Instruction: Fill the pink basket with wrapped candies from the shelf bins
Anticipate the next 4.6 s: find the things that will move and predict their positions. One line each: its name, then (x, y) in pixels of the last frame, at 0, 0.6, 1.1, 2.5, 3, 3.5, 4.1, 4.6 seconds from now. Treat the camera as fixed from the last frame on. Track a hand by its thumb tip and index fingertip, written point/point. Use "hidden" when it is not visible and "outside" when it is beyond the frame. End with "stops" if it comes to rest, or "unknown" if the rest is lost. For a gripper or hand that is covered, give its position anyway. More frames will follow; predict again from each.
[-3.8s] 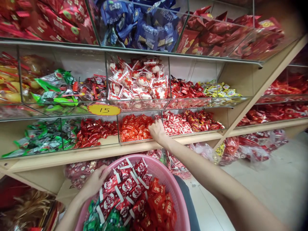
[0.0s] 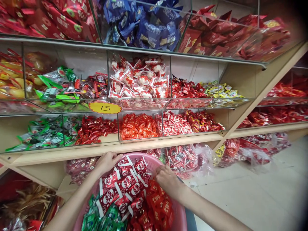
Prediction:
pink plastic basket: (131, 199) (134, 197) (133, 200) (128, 204) (127, 205) (129, 203) (129, 201) (126, 200)
orange wrapped candy: hidden hidden hidden (154, 167) (155, 170) (156, 172) (154, 174) (153, 176)
left hand: (123, 155)/(116, 163) (120, 158)/(115, 164) (117, 161)/(111, 168) (115, 163)/(109, 170) (114, 163)/(109, 170) (114, 164)/(109, 169) (114, 163)/(109, 170) (108, 162)/(104, 169)
right hand: (160, 178)/(159, 181) (148, 131)/(148, 129) (144, 135)/(146, 131) (155, 170)/(153, 163) (159, 174)/(158, 166) (159, 170)/(155, 163) (157, 175)/(153, 168) (158, 177)/(153, 172)

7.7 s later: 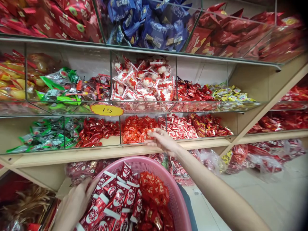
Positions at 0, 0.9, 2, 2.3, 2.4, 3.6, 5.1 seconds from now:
orange wrapped candy: (150, 133) (150, 156) hidden hidden hidden hidden hidden
right hand: (147, 133)/(151, 133) (149, 162)/(153, 154) (156, 178)/(157, 169) (156, 146)/(153, 143) (152, 139)/(150, 136) (155, 165)/(154, 157) (151, 136)/(149, 133)

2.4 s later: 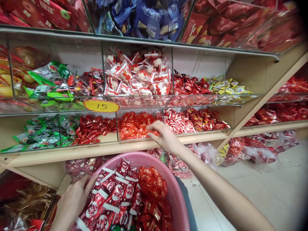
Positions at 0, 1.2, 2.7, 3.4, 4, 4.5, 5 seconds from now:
pink plastic basket: (130, 198) (130, 200) (131, 195) (131, 197) (130, 201) (131, 196) (132, 191)
orange wrapped candy: hidden hidden hidden (146, 130) (138, 163) hidden hidden
left hand: (95, 177)/(94, 179) (94, 179)/(92, 181) (91, 180)/(93, 182) (93, 179)/(92, 183) (95, 178)/(92, 185) (93, 179)/(92, 183) (90, 181)/(91, 182)
right hand: (149, 134)/(147, 131) (152, 160)/(151, 153) (149, 132)/(147, 129) (146, 132)/(145, 128) (141, 166)/(137, 161) (138, 149)/(137, 144) (140, 128)/(146, 125)

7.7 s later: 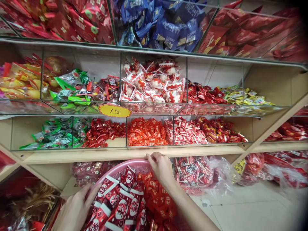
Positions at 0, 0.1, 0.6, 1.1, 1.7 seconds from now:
right hand: (149, 155)/(151, 163) (150, 149)/(151, 158) (147, 133)/(151, 132) (147, 136)/(151, 133) (149, 134)/(151, 129)

